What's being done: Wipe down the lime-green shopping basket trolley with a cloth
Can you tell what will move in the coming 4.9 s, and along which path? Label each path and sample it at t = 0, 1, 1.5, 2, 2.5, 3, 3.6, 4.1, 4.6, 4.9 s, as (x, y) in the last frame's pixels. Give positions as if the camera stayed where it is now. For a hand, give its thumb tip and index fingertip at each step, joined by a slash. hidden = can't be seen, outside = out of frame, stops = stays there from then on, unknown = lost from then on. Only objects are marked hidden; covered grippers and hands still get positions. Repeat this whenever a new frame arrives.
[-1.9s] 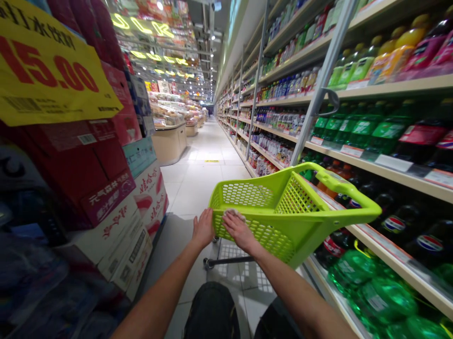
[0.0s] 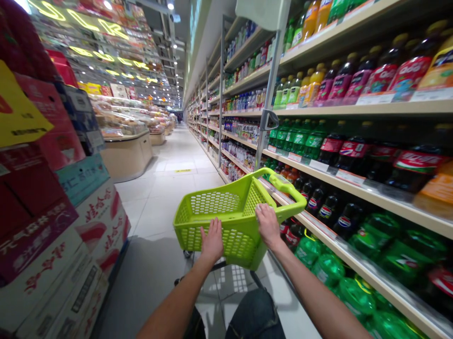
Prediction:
lime-green shopping basket trolley: (232, 217) (229, 214) (227, 212) (230, 214) (234, 208) (230, 208) (224, 204) (226, 208) (227, 205) (229, 203)
small whitish cloth: (259, 208) (261, 202) (249, 207) (247, 205) (229, 214) (214, 227) (232, 222) (236, 233) (228, 233) (221, 245)
left hand: (216, 243)/(219, 221) (215, 241)/(218, 219) (210, 237)/(210, 217) (205, 239)/(206, 219) (201, 250)/(194, 227) (199, 259)/(197, 236) (203, 251)/(206, 232) (199, 246)/(201, 229) (206, 248)/(212, 230) (204, 245)/(214, 232)
right hand: (261, 217)/(257, 208) (265, 208)/(262, 199) (253, 212)/(247, 203) (252, 210)/(247, 202) (233, 216)/(229, 210) (220, 229)/(213, 222) (235, 233)/(227, 224) (239, 241)/(232, 229) (232, 239)/(225, 231) (223, 254)/(216, 251)

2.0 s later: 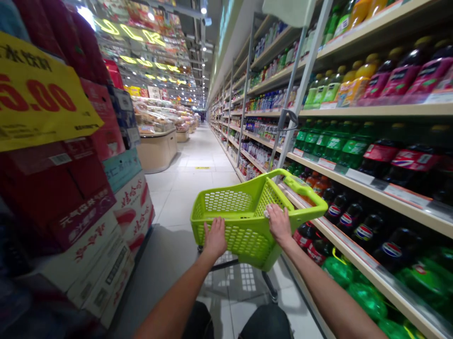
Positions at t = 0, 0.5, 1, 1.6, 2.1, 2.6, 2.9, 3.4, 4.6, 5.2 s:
lime-green shopping basket trolley: (249, 218) (254, 213) (249, 213) (243, 208) (245, 211) (246, 209) stops
small whitish cloth: (268, 212) (248, 218) (231, 229) (250, 227) (254, 240) (246, 238) (237, 249) (259, 254) (245, 250) (263, 231)
left hand: (222, 240)/(224, 219) (218, 251)/(212, 226) (215, 260)/(214, 236) (219, 252)/(223, 233) (215, 247)/(219, 229) (222, 250)/(229, 232) (221, 247)/(231, 234) (227, 248)/(236, 234) unknown
right hand: (273, 218)/(268, 208) (252, 221)/(247, 214) (237, 232)/(230, 224) (253, 239)/(244, 228) (256, 248)/(250, 235) (250, 246)/(243, 235) (238, 259)/(232, 254) (264, 261)/(255, 253) (247, 258)/(239, 251) (263, 241)/(257, 232)

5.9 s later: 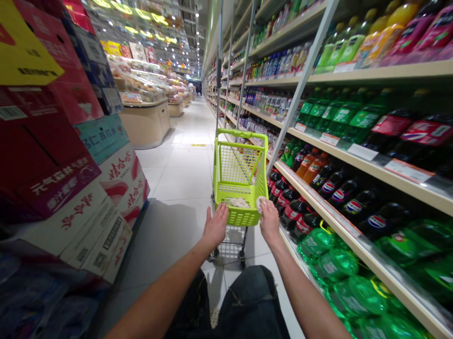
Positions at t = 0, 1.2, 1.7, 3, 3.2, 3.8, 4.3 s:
small whitish cloth: (260, 203) (246, 204) (254, 203) (225, 207) (241, 211) (227, 209) (244, 219)
left hand: (221, 224)/(229, 208) (222, 223)/(228, 208) (223, 223)/(229, 209) (225, 208)/(230, 203) (237, 212)/(242, 207) (227, 207)/(233, 204) (242, 216)/(246, 213)
right hand: (259, 212)/(252, 204) (250, 213)/(243, 203) (253, 212)/(246, 201) (253, 210)/(256, 199) (252, 211)/(256, 200) (249, 214)/(249, 204) (264, 212)/(264, 202)

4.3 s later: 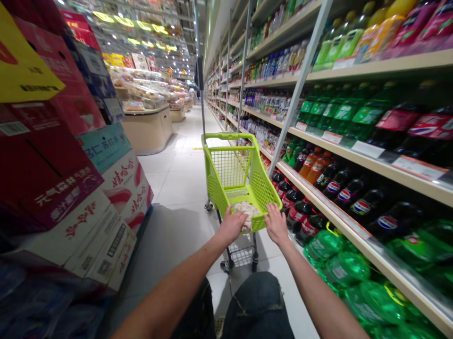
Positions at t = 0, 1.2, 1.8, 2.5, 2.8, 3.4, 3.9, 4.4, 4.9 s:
lime-green shopping basket trolley: (238, 183) (229, 196) (231, 199) (231, 197) (233, 196) (240, 205) (235, 210) (222, 211) (221, 205)
small whitish cloth: (246, 223) (246, 214) (216, 196) (189, 172) (199, 179) (200, 199) (212, 202) (211, 187) (234, 206)
left hand: (244, 220)/(248, 218) (246, 215)/(244, 213) (218, 204)/(220, 201) (192, 181)/(197, 175) (207, 184)/(210, 181) (203, 195)/(200, 193) (209, 195)/(208, 188) (201, 194)/(202, 180) (200, 203)/(201, 192)
right hand: (266, 215)/(266, 205) (264, 222)/(269, 208) (257, 219)/(259, 204) (256, 217)/(254, 210) (259, 216)/(255, 211) (273, 218)/(269, 215) (207, 212)/(206, 213) (204, 196)/(205, 183) (237, 216)/(228, 204)

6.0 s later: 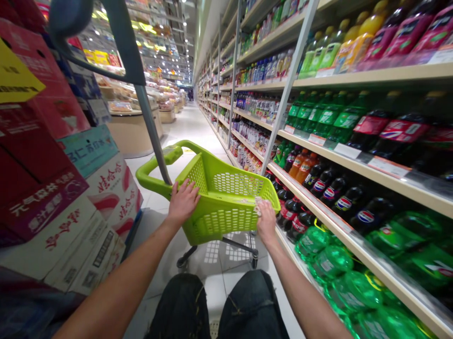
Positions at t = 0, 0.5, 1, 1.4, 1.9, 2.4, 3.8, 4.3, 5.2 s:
lime-green shopping basket trolley: (214, 195) (213, 195) (218, 197) (216, 197) (215, 196) (211, 192) (209, 196) (210, 195) (205, 192)
small whitish cloth: (259, 205) (249, 205) (233, 204) (134, 108) (170, 170) (178, 209) (213, 202) (227, 194) (241, 198)
left hand: (200, 195)/(200, 189) (201, 195)/(202, 190) (196, 199)/(202, 190) (156, 196)/(165, 178) (155, 200)/(166, 180) (151, 199)/(164, 181) (199, 195)/(199, 193) (210, 200)/(211, 195) (218, 206)/(222, 197)
right hand: (264, 216)/(258, 204) (257, 213)/(251, 202) (240, 208)/(232, 197) (153, 132)/(137, 118) (178, 176)/(165, 171) (187, 210)/(179, 207) (217, 213)/(210, 209) (230, 208)/(223, 202) (248, 209)/(240, 202)

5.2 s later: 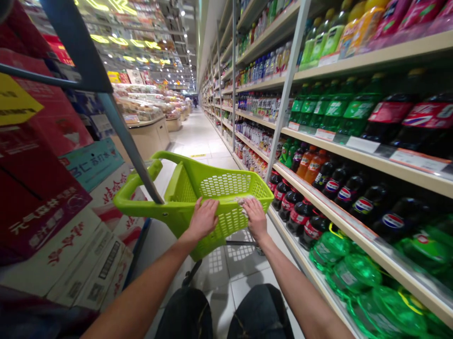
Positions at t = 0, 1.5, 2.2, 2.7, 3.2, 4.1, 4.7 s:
lime-green shopping basket trolley: (204, 201) (202, 219) (200, 219) (208, 222) (209, 225) (210, 229) (220, 231)
small whitish cloth: (243, 204) (255, 230) (249, 226) (231, 250) (214, 248) (153, 223) (210, 243)
left hand: (217, 215)/(222, 204) (196, 222)/(197, 221) (197, 223)/(204, 217) (176, 232)/(188, 214) (166, 250)/(178, 229) (149, 261)/(151, 235) (184, 249)/(189, 223)
right hand: (251, 216)/(243, 209) (258, 244)/(249, 231) (255, 249)/(242, 239) (236, 253)/(226, 248) (219, 255)/(209, 251) (164, 248)/(153, 245) (212, 252)/(205, 249)

